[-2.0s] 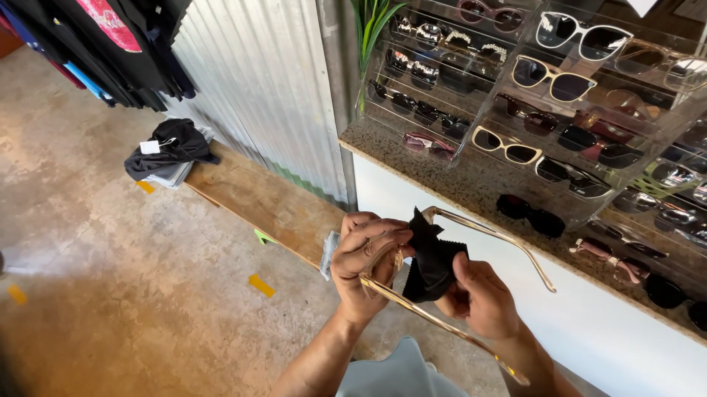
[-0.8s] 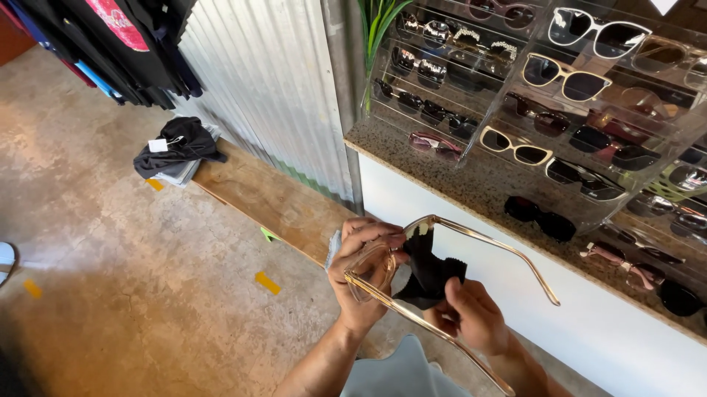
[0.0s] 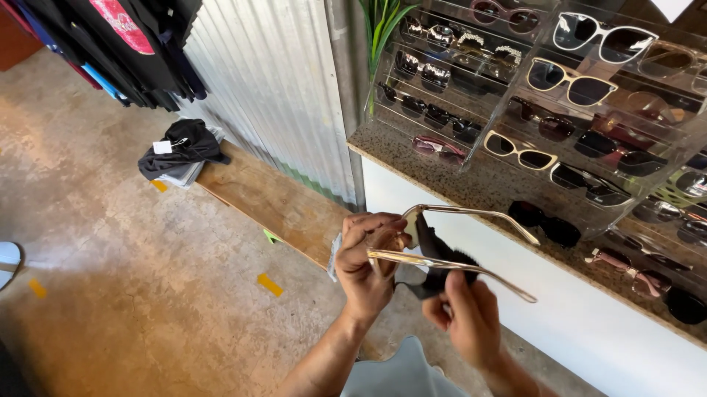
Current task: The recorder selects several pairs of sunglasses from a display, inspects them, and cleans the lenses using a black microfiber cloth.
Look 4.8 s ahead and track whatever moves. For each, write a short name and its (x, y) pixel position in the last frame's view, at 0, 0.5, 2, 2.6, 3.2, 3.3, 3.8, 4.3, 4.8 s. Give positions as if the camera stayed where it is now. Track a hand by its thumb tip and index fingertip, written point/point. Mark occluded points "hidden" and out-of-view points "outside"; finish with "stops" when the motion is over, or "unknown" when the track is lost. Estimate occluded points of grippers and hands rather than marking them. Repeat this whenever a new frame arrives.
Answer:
clear amber-framed sunglasses: (395, 240) (408, 237) (407, 234) (411, 242) (414, 235) (408, 237) (405, 242) (408, 266) (409, 265)
black microfiber cloth: (442, 262) (427, 268) (406, 288) (418, 285) (451, 270) (470, 263) (425, 279) (455, 227) (512, 241)
left hand: (407, 243)/(406, 227) (411, 244)/(415, 227) (417, 251)/(417, 232) (421, 250)/(425, 238) (409, 236)/(414, 228) (407, 233)/(410, 224) (406, 248)/(405, 226) (412, 264)/(411, 250) (417, 264)/(415, 249)
right hand: (448, 273)/(433, 305) (422, 288)/(427, 309) (404, 301)/(418, 306) (424, 299)/(427, 322) (458, 264)/(440, 257) (485, 262)/(473, 268) (428, 295)/(425, 287) (456, 240)/(451, 239) (510, 239)/(519, 226)

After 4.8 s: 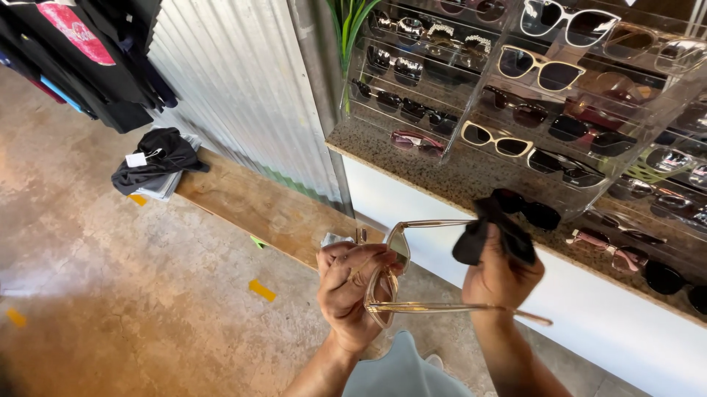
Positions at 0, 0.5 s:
black microfiber cloth: (493, 234) (454, 228)
right hand: (491, 232)/(499, 218) (453, 229)/(450, 220)

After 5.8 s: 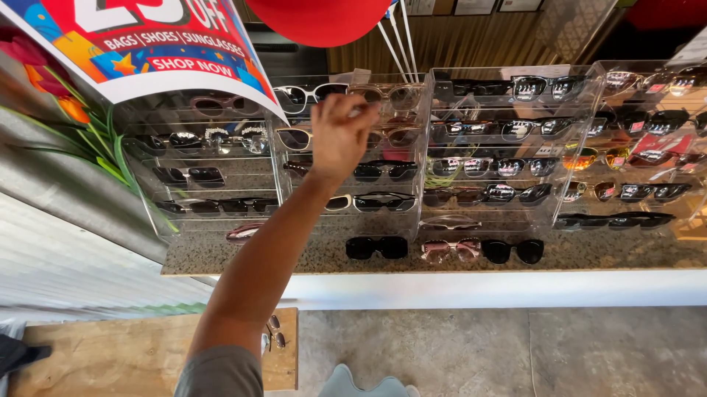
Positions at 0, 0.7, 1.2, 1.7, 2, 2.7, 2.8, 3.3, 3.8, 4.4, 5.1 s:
black microfiber cloth: hidden hidden hidden (408, 332) (397, 345) (411, 276) (406, 273) (395, 268) (381, 278) (366, 331) (393, 333)
black sunglasses with gold temple emblem: (377, 247) (377, 247) (377, 247) (377, 247) (377, 247) (377, 247) (376, 239) (374, 243) (342, 260) (284, 262) (273, 243)
left hand: (377, 121)/(378, 111) (335, 237)/(331, 224) (341, 316)/(334, 302) (318, 314)/(314, 299) (325, 293)/(313, 272) (368, 261)/(347, 235) (368, 260)/(347, 236) (361, 260)/(344, 238) (334, 286)/(319, 249) (297, 291)/(275, 260) (289, 273)/(260, 241)

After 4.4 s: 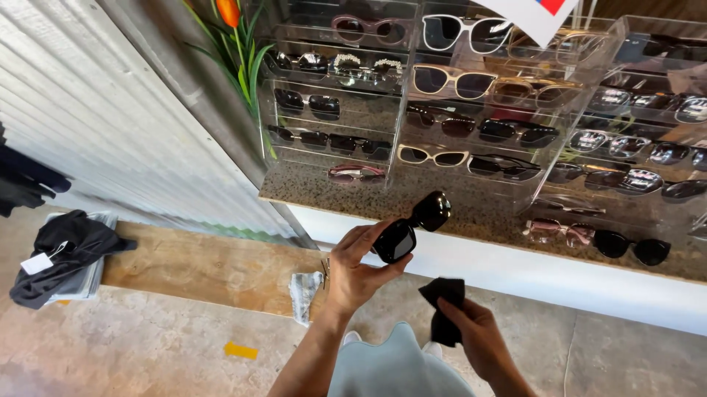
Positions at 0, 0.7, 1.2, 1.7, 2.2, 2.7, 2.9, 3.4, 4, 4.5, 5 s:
black microfiber cloth: (444, 308) (473, 317) (452, 226) (425, 227) (432, 238) (418, 299) (421, 305) (412, 254) (427, 226) (446, 239) (467, 235)
black sunglasses with gold temple emblem: (412, 226) (412, 204) (442, 211) (437, 221) (440, 221) (412, 235) (406, 240) (415, 245) (412, 251) (433, 264) (449, 262)
left hand: (406, 257)/(392, 221) (407, 237)/(387, 199) (429, 246)/(413, 202) (422, 263)/(406, 220) (420, 262)/(405, 220) (401, 279)/(380, 235) (396, 284)/(375, 241) (401, 285)/(378, 250) (411, 283)/(386, 244) (422, 293)/(402, 253) (431, 301)/(422, 260)
right hand: (450, 304)/(442, 298) (476, 301)/(464, 295) (449, 248)/(447, 221) (420, 260)/(414, 227) (433, 267)/(426, 238) (423, 293)/(413, 266) (422, 307)/(407, 280) (411, 284)/(406, 244) (432, 248)/(425, 218) (452, 243)/(446, 213) (464, 242)/(457, 226)

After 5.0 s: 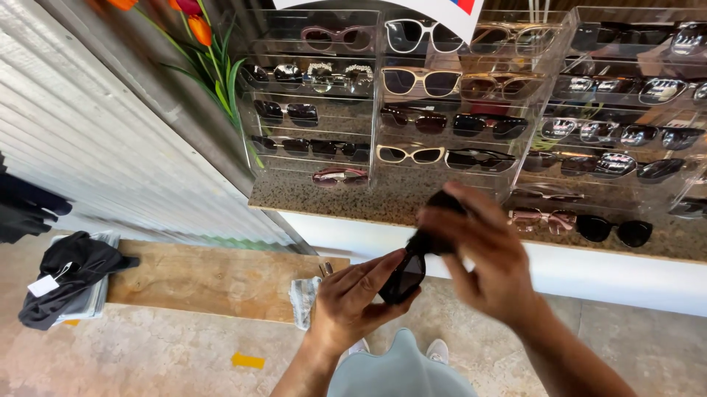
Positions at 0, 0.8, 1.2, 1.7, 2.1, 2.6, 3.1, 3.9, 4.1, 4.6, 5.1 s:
black microfiber cloth: (440, 224) (441, 243) (447, 223) (457, 246) (493, 235) (458, 215) (431, 258) (455, 287) (452, 281) (460, 273) (469, 263)
black sunglasses with gold temple emblem: (420, 250) (412, 238) (408, 239) (423, 235) (417, 235) (418, 233) (414, 227) (435, 246) (431, 245) (431, 261) (414, 263)
left hand: (412, 291)/(396, 251) (403, 282)/(380, 236) (405, 279)/(384, 237) (404, 275)/(394, 236) (400, 278)/(389, 241) (410, 279)/(391, 244) (411, 278)/(385, 230) (410, 280)/(401, 233) (409, 282)/(397, 228) (414, 281)/(410, 243) (408, 272)/(404, 248)
right hand: (438, 231)/(430, 217) (434, 258)/(427, 232) (425, 259)/(415, 232) (435, 261)/(433, 240) (490, 241)/(479, 206) (459, 243)/(441, 214) (446, 285)/(413, 266) (453, 258)/(448, 251) (443, 264)/(438, 256) (442, 276)/(434, 261) (436, 266)/(432, 256)

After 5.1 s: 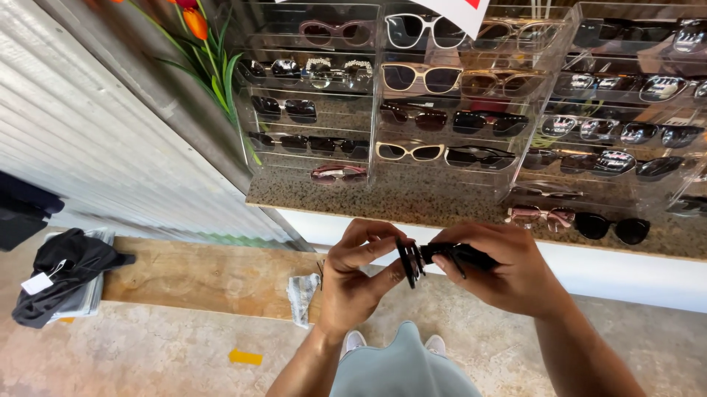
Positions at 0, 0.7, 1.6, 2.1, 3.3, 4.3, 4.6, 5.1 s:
black microfiber cloth: (473, 259) (497, 258) (519, 237) (461, 315) (465, 233) (459, 249) (460, 266) (436, 292)
black sunglasses with gold temple emblem: (418, 259) (387, 233) (419, 231) (374, 215) (390, 201) (380, 205) (379, 206) (389, 213)
left hand: (411, 269)/(408, 244) (390, 240)/(382, 221) (408, 230)/(407, 213) (381, 217)/(372, 200) (396, 199)/(392, 181) (388, 202)/(385, 186) (386, 204)/(383, 189) (401, 210)/(394, 194)
right hand: (440, 262)/(435, 252) (483, 245)/(486, 224) (497, 222)/(503, 212) (467, 295)/(459, 272) (499, 227)/(479, 222) (484, 254)/(469, 249) (469, 266)/(460, 263) (457, 277)/(437, 268)

